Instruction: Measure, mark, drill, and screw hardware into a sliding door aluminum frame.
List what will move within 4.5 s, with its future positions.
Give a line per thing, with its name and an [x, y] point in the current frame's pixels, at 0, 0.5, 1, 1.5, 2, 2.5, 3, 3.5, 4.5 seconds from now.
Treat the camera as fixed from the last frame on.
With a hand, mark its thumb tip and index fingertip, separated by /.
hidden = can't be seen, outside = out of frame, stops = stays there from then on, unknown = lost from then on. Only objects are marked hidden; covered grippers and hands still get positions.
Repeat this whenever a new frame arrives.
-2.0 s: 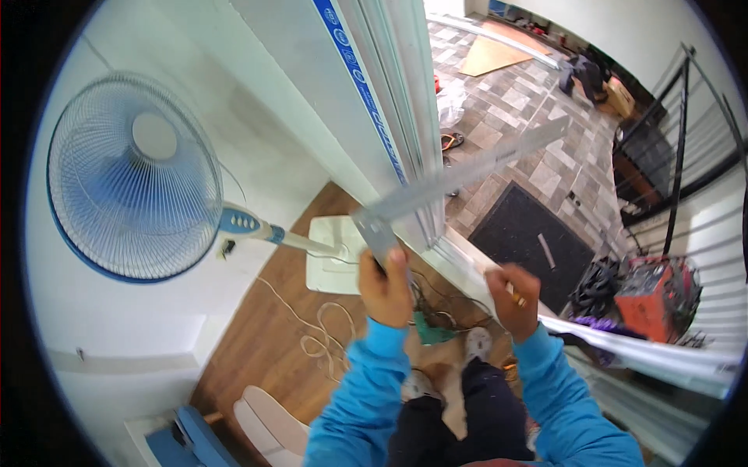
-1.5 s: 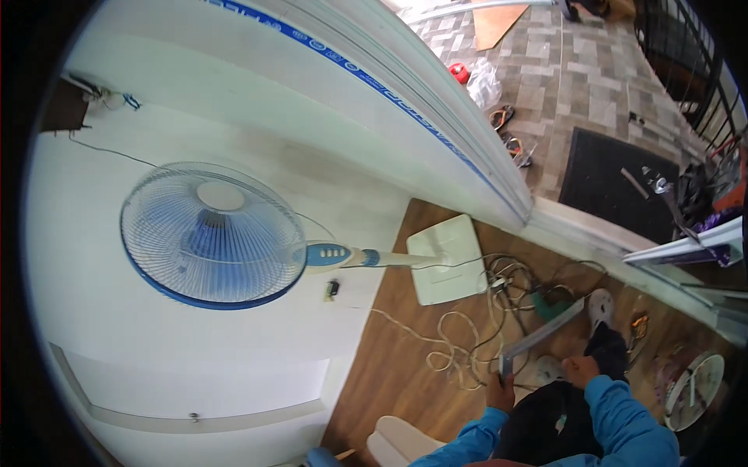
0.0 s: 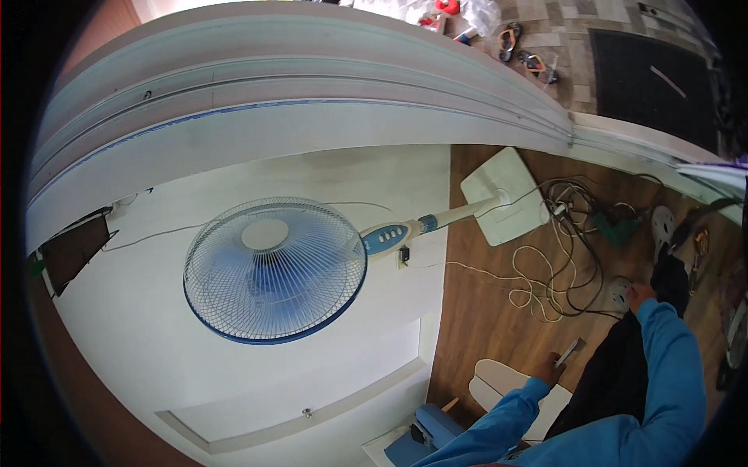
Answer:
metal try square: [569, 351] [581, 327] [581, 344] [596, 312] [711, 239] [730, 266] [724, 249] stops
yellow pencil: hidden hidden hidden hidden hidden hidden [686, 217] [672, 208] hidden
left hand: [565, 363]/[559, 356] [579, 342]/[572, 335] [578, 356]/[569, 348] [585, 335]/[587, 330] [614, 343]/[611, 334] [609, 323]/[607, 315] [612, 324]/[609, 318] [611, 335]/[608, 329] [665, 336]/[726, 320]
right hand: [631, 288]/[635, 293] [646, 267]/[653, 272] [621, 253]/[623, 255] [639, 309]/[636, 285] [710, 288]/[721, 281] [715, 285]/[713, 290] [683, 221]/[685, 211] [623, 220]/[635, 233] [647, 454]/[690, 392]

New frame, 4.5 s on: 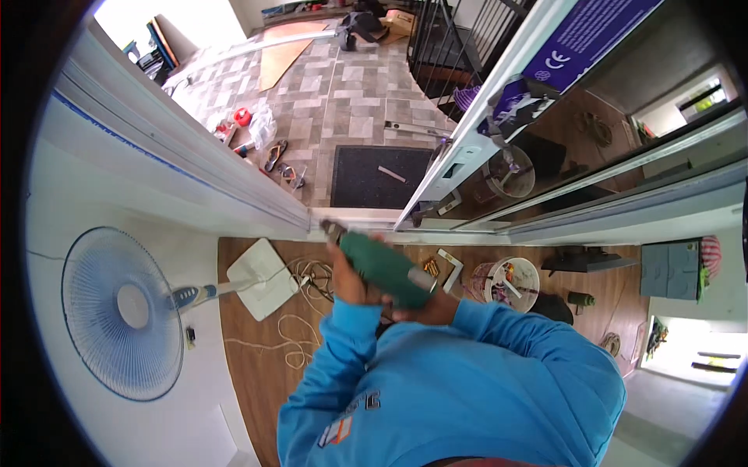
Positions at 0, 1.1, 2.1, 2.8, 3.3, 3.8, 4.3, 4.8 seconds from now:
green corded electric drill: [383, 267] [400, 220] [390, 218] [327, 167] [359, 141] [365, 145] stops
small metal latch keeper: hidden hidden hidden [194, 156] [179, 154] stops
left hand: [328, 245]/[365, 237] [322, 139]/[318, 135] [310, 187]/[299, 175] [201, 157]/[193, 164] [185, 153]/[179, 163] stops
right hand: [396, 323]/[387, 282] [435, 263]/[419, 242] [428, 258]/[404, 239] [375, 206]/[352, 170] [389, 184]/[382, 147] [401, 189]/[388, 159] stops

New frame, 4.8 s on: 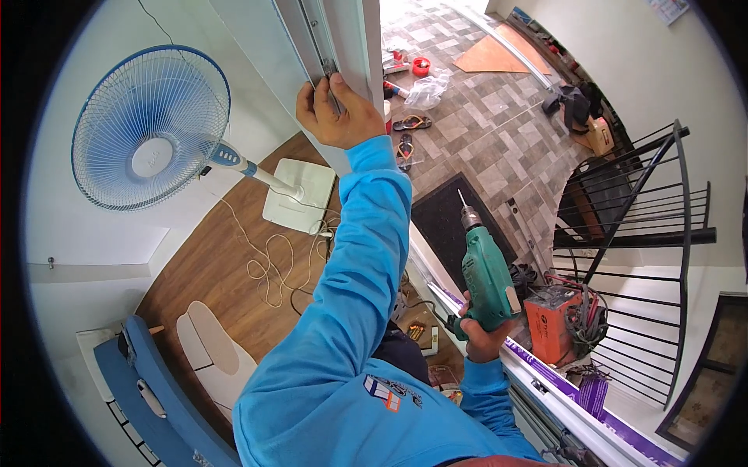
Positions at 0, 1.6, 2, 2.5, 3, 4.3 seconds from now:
green corded electric drill: [489, 274] [454, 235] [445, 227] [400, 193] stops
right hand: [467, 320]/[487, 287] [431, 292]/[450, 250] [419, 280]/[445, 234] [397, 241]/[424, 195] [400, 254]/[421, 195] [387, 238]/[406, 189]

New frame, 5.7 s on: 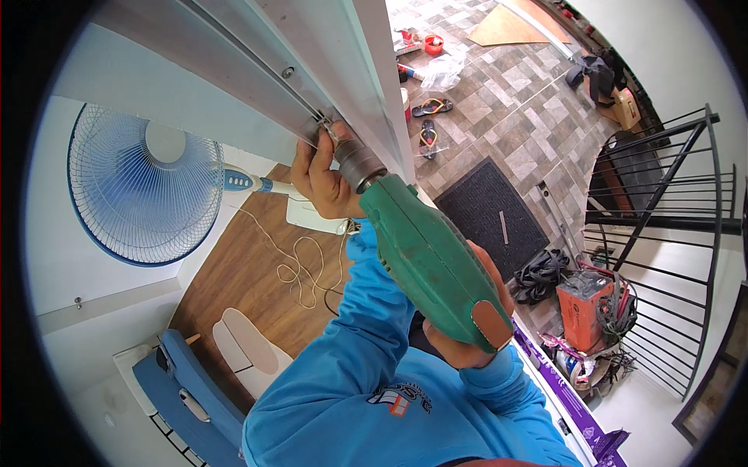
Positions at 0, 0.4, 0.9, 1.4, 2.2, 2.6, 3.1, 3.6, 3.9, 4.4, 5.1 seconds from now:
green corded electric drill: [430, 259] [429, 259] [429, 260] [429, 255] [443, 265] [454, 262] [419, 258] [416, 265] [415, 268] [414, 270] [426, 261]
small metal latch keeper: [323, 120] [324, 121] [323, 122] [323, 117] [320, 108] [297, 161] [292, 153] [289, 161] [290, 164] [288, 165] [303, 175]
left hand: [341, 126]/[326, 131] [343, 126]/[327, 130] [343, 128]/[329, 130] [338, 127]/[323, 121] [335, 113]/[320, 114] [308, 174]/[291, 158] [315, 131]/[278, 126] [304, 127]/[275, 129] [305, 128]/[277, 133] [309, 131]/[280, 131] [319, 147]/[291, 135]
right hand: [425, 308]/[454, 254] [430, 302]/[468, 247] [436, 309]/[465, 243] [430, 309]/[465, 244] [443, 334]/[470, 253] [444, 333]/[465, 265] [416, 322]/[454, 246] [416, 320]/[450, 251] [418, 322]/[455, 256] [421, 327]/[456, 260] [432, 308]/[466, 246]

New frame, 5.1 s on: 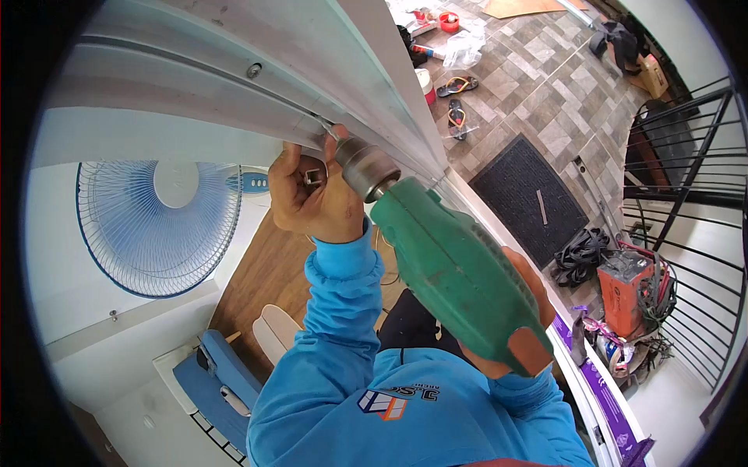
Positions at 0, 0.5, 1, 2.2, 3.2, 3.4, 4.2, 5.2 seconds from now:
green corded electric drill: [456, 271] [476, 271] [479, 275] [425, 254] [425, 254] hidden hidden hidden
small metal latch keeper: [312, 177] [318, 169] hidden hidden hidden hidden hidden outside
left hand: [328, 143]/[293, 134] [340, 132]/[302, 128] [417, 291]/[412, 291] [410, 328]/[407, 329] [356, 315]/[353, 318] [386, 269]/[382, 274] [457, 136]/[453, 147] outside
right hand: [465, 320]/[503, 247] [471, 323]/[502, 270] [480, 317]/[481, 289] [461, 288]/[468, 285] [524, 254]/[531, 250] [530, 262]/[529, 262] [587, 42]/[586, 38] outside/[420, 0]

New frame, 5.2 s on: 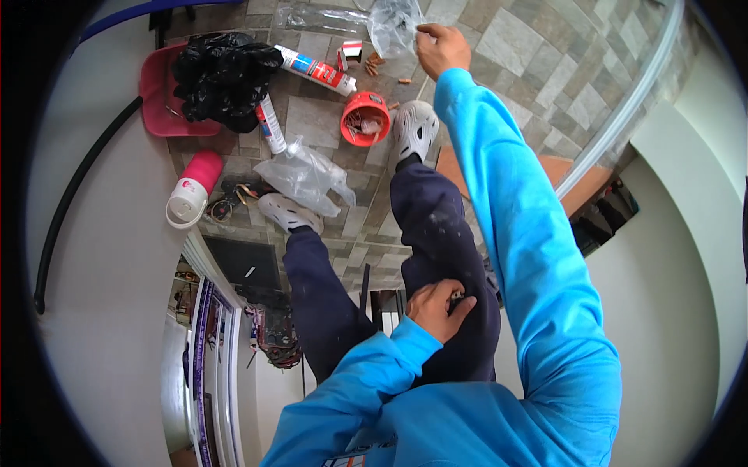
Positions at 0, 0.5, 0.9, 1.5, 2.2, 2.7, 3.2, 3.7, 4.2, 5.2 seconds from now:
small metal latch keeper: [455, 299] [437, 283] hidden hidden hidden hidden hidden hidden hidden hidden
left hand: [469, 301]/[456, 291] [458, 287]/[439, 276] [301, 296]/[301, 290] [442, 46]/[431, 49] outside outside outside outside outside outside
right hand: [418, 40]/[418, 33] [451, 129]/[453, 118] [528, 208]/[526, 197] [622, 91]/[614, 81] unknown

